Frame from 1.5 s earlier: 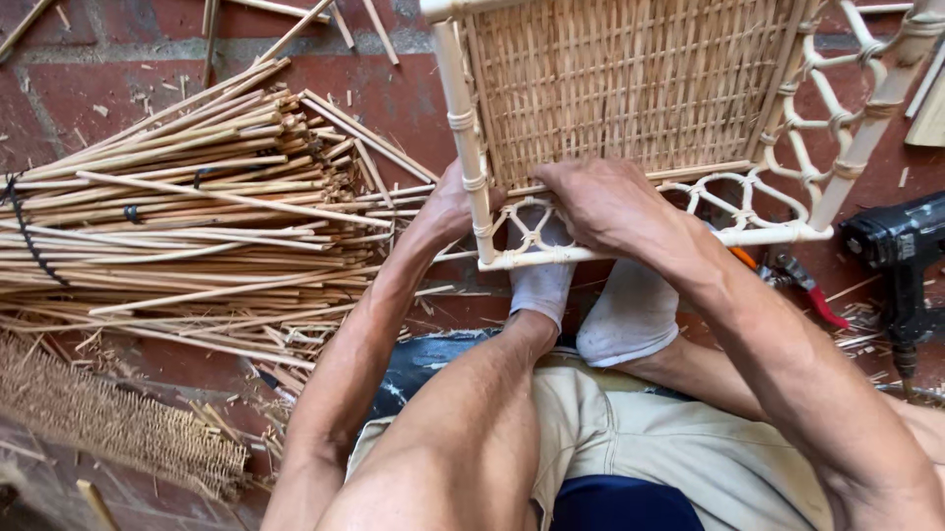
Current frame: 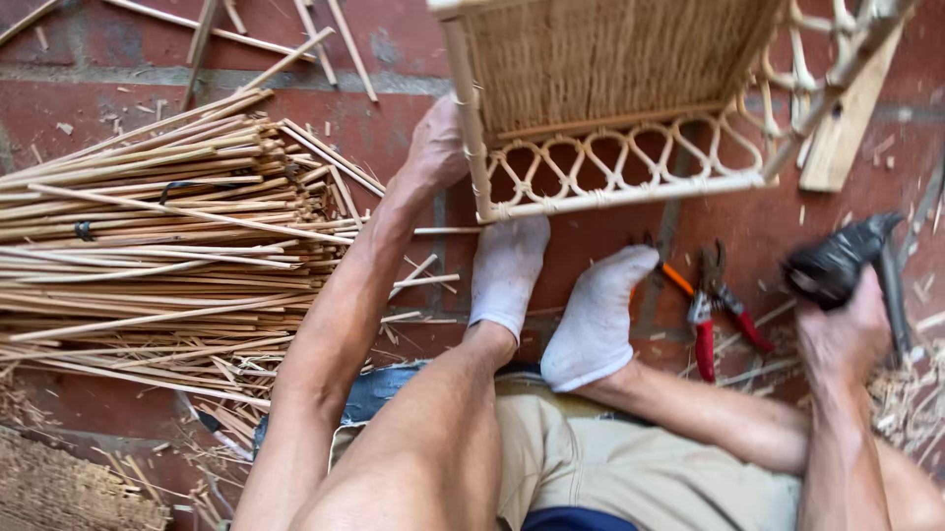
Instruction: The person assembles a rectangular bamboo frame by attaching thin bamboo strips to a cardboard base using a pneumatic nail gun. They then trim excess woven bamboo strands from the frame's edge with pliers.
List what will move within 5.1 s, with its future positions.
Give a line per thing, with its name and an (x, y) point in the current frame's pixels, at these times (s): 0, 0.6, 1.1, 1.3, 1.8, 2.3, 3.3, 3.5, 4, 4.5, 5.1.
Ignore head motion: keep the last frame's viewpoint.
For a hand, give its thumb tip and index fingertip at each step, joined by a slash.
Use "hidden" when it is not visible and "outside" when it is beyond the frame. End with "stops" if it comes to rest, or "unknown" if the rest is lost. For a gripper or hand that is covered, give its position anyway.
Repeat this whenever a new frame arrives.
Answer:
woven bamboo basket frame: (635, 81) (643, 39) (637, 162) (627, 152) (630, 114) (624, 120) (624, 103) (623, 107) stops
black pneumatic nail gun: (842, 268) (565, 91) (548, 78) (542, 72) (547, 80) (546, 85) (594, 91) (598, 87) stops
left hand: (473, 114)/(476, 116) (500, 123)/(493, 103) (481, 130)/(477, 129) (473, 128)/(469, 142) (477, 131)/(474, 140) (475, 131)/(472, 127) (497, 125)/(493, 120) (496, 129)/(493, 121) (490, 138)/(484, 132) (492, 141)/(484, 124) (487, 130)/(483, 130)
right hand: (790, 278)/(851, 239) (613, 126)/(612, 92) unknown

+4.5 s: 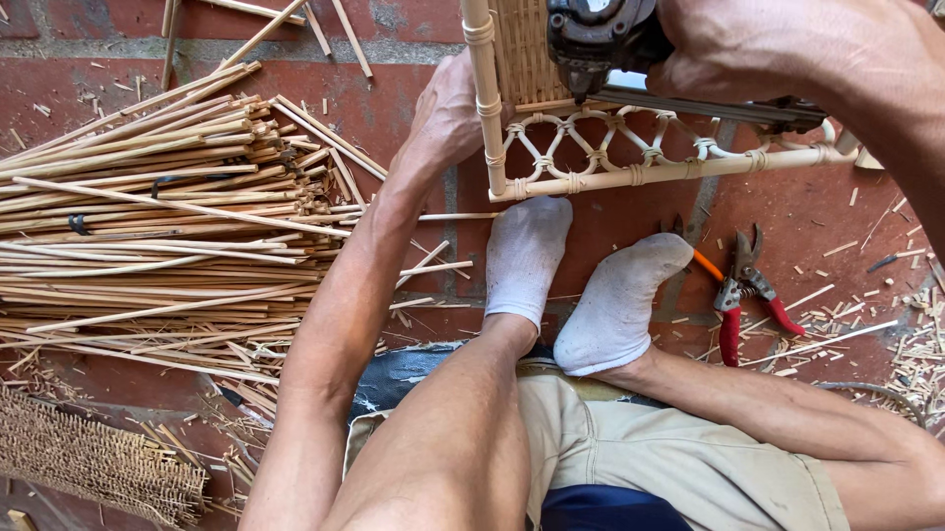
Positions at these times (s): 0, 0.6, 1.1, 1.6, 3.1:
woven bamboo basket frame: (657, 66) (663, 62) (664, 53) (667, 52) (687, 48)
left hand: (503, 103)/(494, 84) (497, 90)/(493, 91) (499, 94)/(496, 86) (498, 79)/(492, 93) (508, 83)/(503, 86)
right hand: (672, 89)/(665, 44) (675, 89)/(666, 40) (668, 91)/(650, 31) (688, 73)/(693, 59) (700, 78)/(702, 44)

